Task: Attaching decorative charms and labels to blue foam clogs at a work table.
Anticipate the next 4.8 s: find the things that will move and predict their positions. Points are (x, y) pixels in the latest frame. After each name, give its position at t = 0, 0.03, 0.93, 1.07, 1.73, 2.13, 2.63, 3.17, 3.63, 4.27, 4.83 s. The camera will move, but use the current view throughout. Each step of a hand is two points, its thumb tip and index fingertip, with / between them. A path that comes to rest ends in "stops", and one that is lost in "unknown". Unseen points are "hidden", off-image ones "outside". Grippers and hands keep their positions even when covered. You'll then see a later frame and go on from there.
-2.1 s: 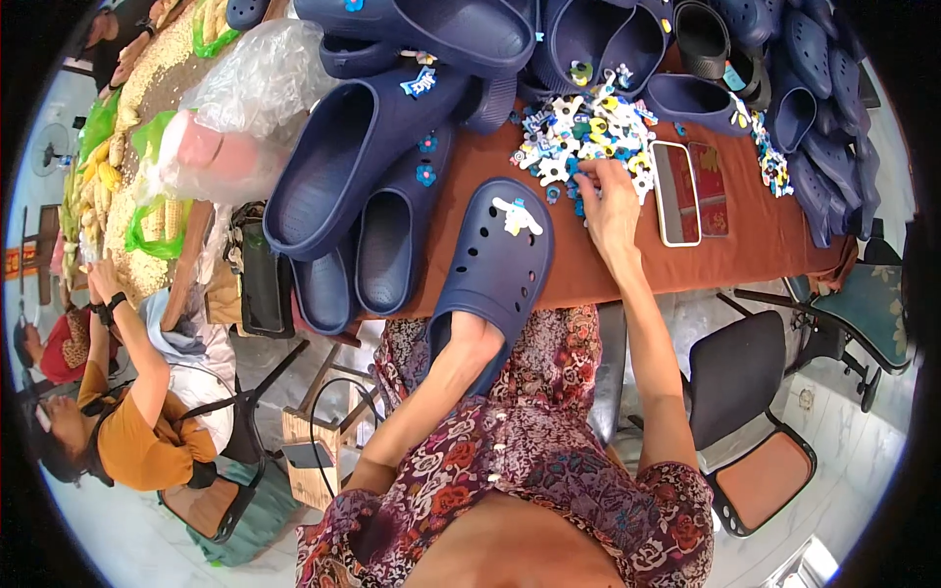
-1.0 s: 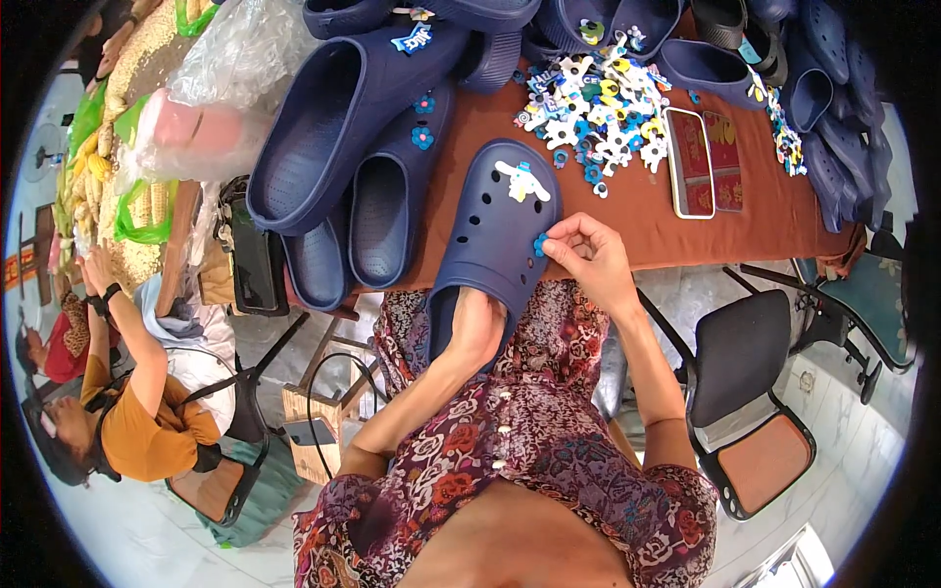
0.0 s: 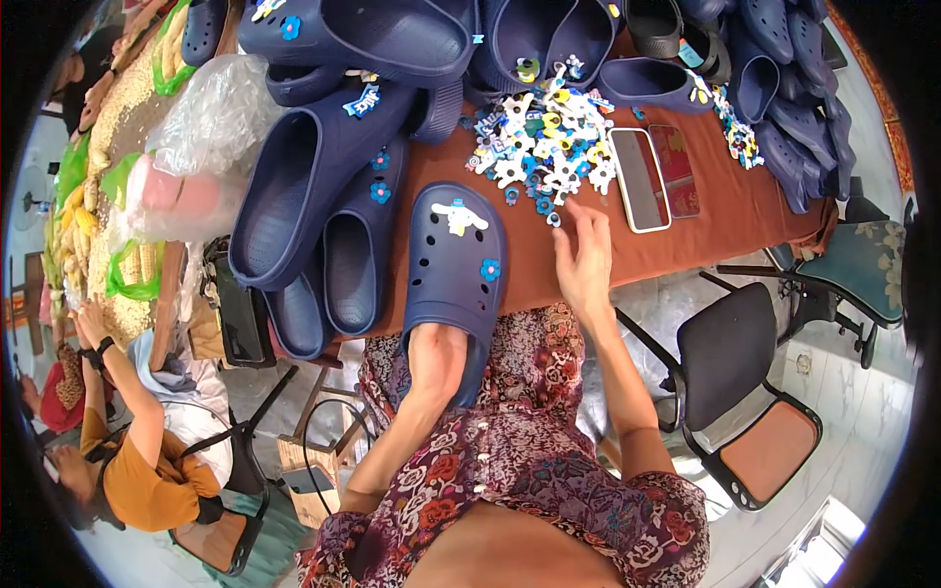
green and white lettered charm: hidden hidden hidden hidden (550, 215) (550, 218) (487, 246) (468, 263) (455, 264) (491, 298) (486, 298)
left hand: (434, 301)/(449, 276) (433, 302)/(447, 277) (446, 326)/(452, 303) (446, 326)/(452, 306) (447, 325)/(452, 293) (426, 322)/(440, 278) (419, 289)/(444, 260) (445, 298)/(464, 266) (442, 291)/(463, 262) (465, 301)/(465, 272) (471, 308)/(477, 282)
right hand: (559, 233)/(565, 206) (567, 225)/(576, 198) (564, 210)/(570, 202) (568, 209)/(575, 203) (550, 221)/(554, 207) (558, 217)/(549, 209) (494, 240)/(486, 235) (478, 259)/(472, 248) (465, 263)/(464, 250) (499, 293)/(492, 286) (493, 292)/(483, 282)

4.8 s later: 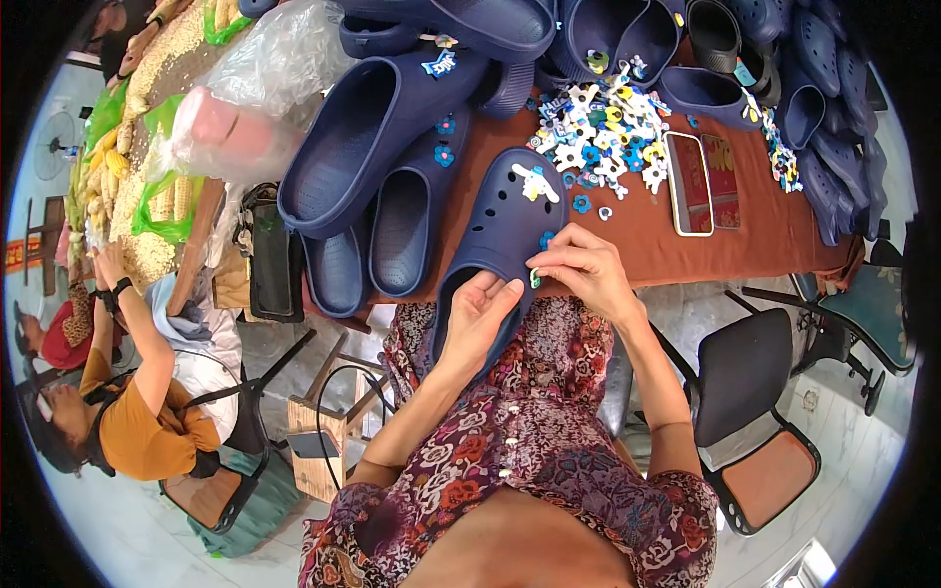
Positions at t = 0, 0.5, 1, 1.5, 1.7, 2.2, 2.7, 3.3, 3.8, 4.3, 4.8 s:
navy foam clog with white bunny charm: (497, 248) (498, 249) (495, 248) (499, 245) (501, 245) (499, 247) (502, 247) (505, 245) (506, 245) (502, 248) (494, 270)
round yellow charm: hidden hidden hidden hidden hidden hidden hidden (643, 161) (629, 156) (545, 223) (538, 245)
left hand: (518, 284)/(525, 260) (521, 287)/(524, 261) (522, 287)/(525, 259) (524, 290)/(527, 263) (523, 289)/(526, 264) (519, 288)/(516, 257) (473, 263)/(482, 254) (464, 245)/(488, 222) (458, 234)/(487, 213) (479, 247)/(501, 221) (517, 278)/(517, 248)
right hand: (541, 271)/(533, 261) (540, 269)/(535, 261) (533, 264)/(541, 255) (548, 280)/(549, 257) (534, 289)/(534, 257) (532, 288)/(532, 257) (640, 191)/(646, 172) (639, 164)/(653, 155) (633, 161)/(634, 151) (555, 229)/(546, 213) (549, 253)/(544, 234)

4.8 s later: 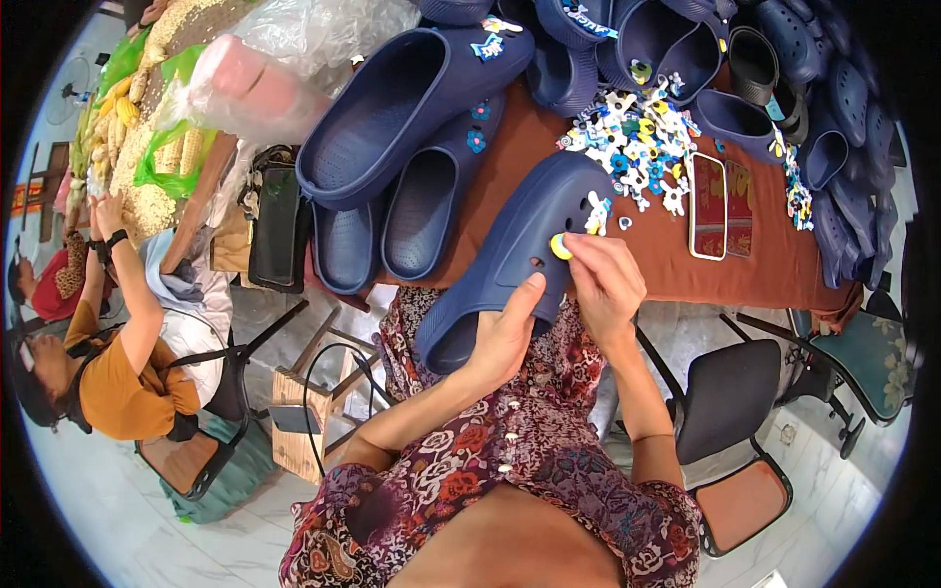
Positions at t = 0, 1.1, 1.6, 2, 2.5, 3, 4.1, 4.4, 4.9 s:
navy foam clog with white bunny charm: (512, 265) (518, 269) (521, 268) (515, 262) (511, 258) (508, 256) (537, 205) (543, 174) (598, 113)
blue flower charm: hidden hidden hidden hidden hidden hidden (583, 200) (593, 171) (651, 73)
green and white lettered charm: hidden hidden hidden hidden hidden hidden (560, 240) (570, 216) (645, 115)
round yellow charm: (560, 245) (562, 267) (569, 266) (559, 254) (547, 246) (544, 245) (513, 168) (516, 140) (572, 48)
left hand: (536, 276)/(537, 246) (546, 295)/(551, 271) (560, 307)/(561, 280) (543, 297)/(541, 260) (520, 274)/(526, 245) (508, 267)/(527, 248) (489, 204)/(518, 179) (495, 179)/(529, 152) (549, 242)/(563, 191)
right hand: (569, 255)/(569, 236) (564, 280)/(571, 259) (567, 279)/(577, 256) (560, 268)/(568, 239) (547, 265)/(556, 232) (543, 261)/(553, 234) (510, 332)/(546, 280) (508, 323)/(538, 280) (595, 262)/(608, 234)

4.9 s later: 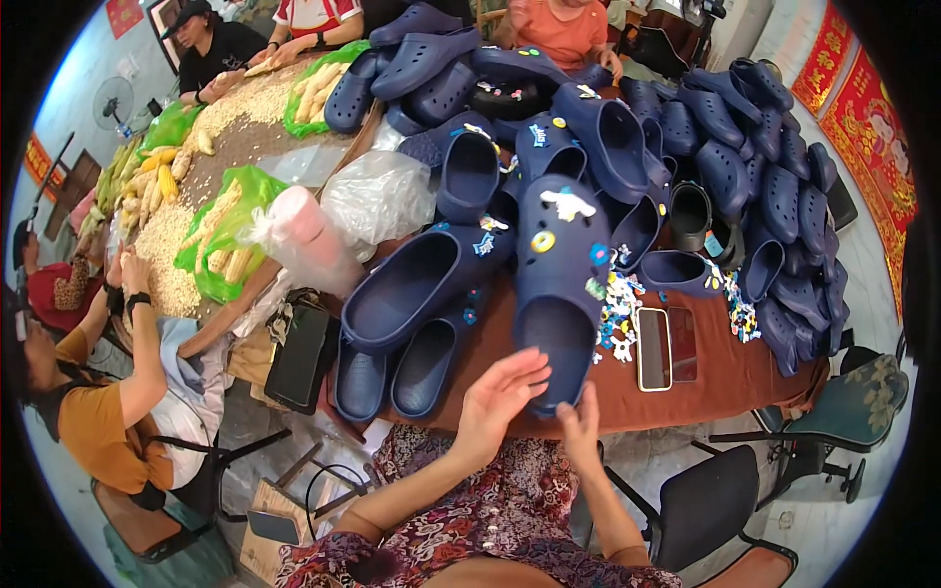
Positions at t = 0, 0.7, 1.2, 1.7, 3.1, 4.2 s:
navy foam clog with white bunny charm: (559, 291) (539, 152) (512, 120) (517, 133) stops
left hand: (521, 385)/(531, 351) (500, 429)/(512, 414) (499, 428)/(510, 413) (499, 425)/(511, 411) (386, 86)/(382, 106) (374, 76)/(364, 82)
right hand: (558, 403)/(567, 382) (570, 181)/(555, 194) (528, 126)/(518, 150) (523, 163)/(533, 159) (521, 388)/(519, 382) (523, 381)/(520, 377)

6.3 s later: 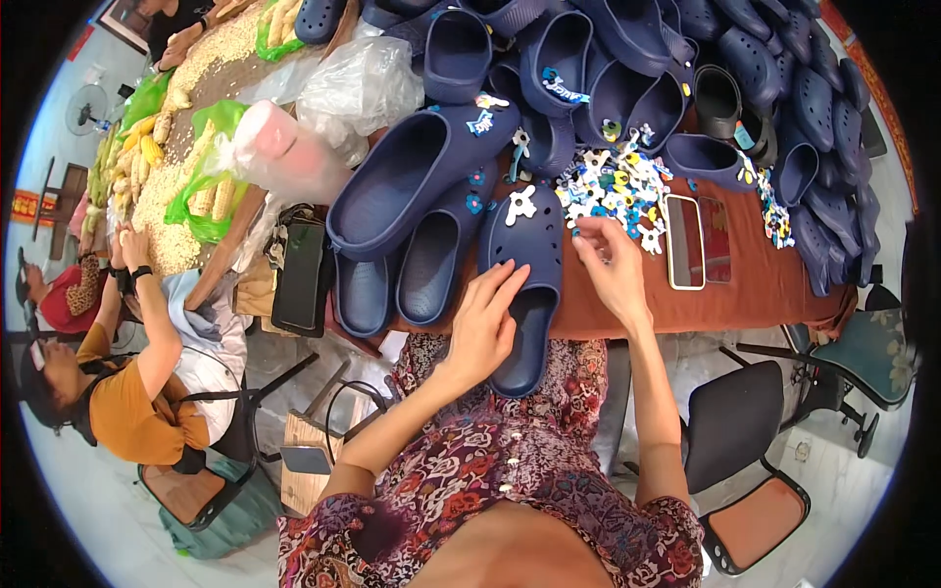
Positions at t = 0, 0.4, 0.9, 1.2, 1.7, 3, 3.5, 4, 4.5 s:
navy foam clog: (522, 282) (519, 283) (519, 286) (511, 306) (509, 306) (502, 310) (498, 306) (499, 307) (500, 298)
left hand: (500, 312)/(523, 267) (515, 311)/(519, 266) (500, 310)/(518, 279) (492, 335)/(511, 307) (488, 334)/(507, 306) (471, 346)/(487, 322) (470, 343)/(486, 318) (466, 340)/(483, 314) (467, 326)/(484, 298)
right hand: (576, 244)/(580, 226) (523, 218)/(526, 187) (595, 212)/(601, 196) (530, 189)/(531, 161) (522, 161)/(529, 146) (514, 208)/(507, 189) (523, 204)/(517, 191) (552, 201)/(547, 184) (554, 200)/(543, 176)

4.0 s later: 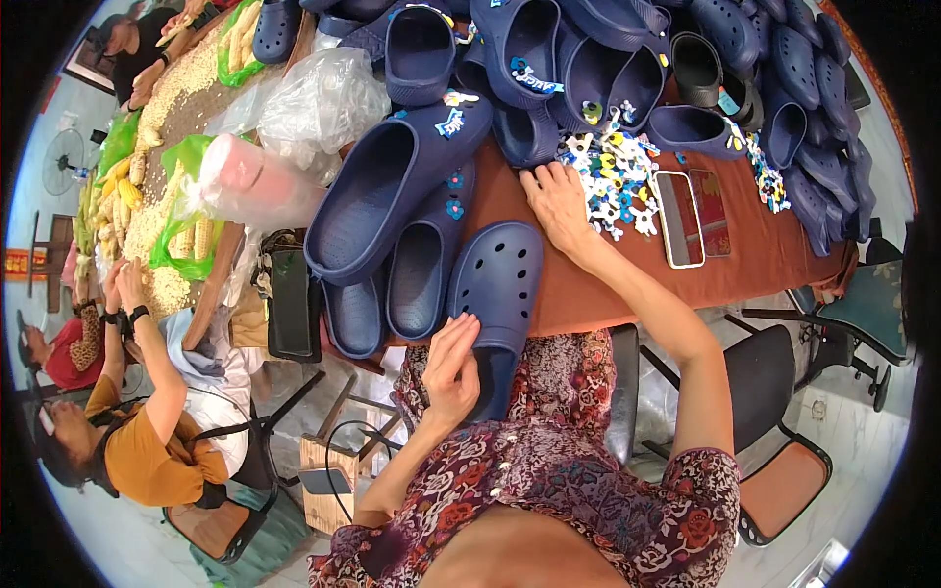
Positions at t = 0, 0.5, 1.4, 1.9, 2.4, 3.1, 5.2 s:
navy foam clog: (493, 312) (493, 303) (498, 289) (497, 289) (500, 293) hidden (487, 316)
blue Alice name charm: hidden hidden (568, 222) (564, 222) (578, 223) (528, 224) (515, 248)
left hand: (464, 349)/(477, 322) (462, 335)/(476, 305) (471, 321)/(483, 288) (518, 343)/(518, 322) (495, 282)/(502, 271) unknown
right hand: (536, 193)/(529, 176) (538, 192)/(523, 168) (610, 236)/(608, 226) (567, 232)/(577, 222) (587, 235)/(591, 225) (540, 236)/(538, 217) (519, 254)/(532, 240)

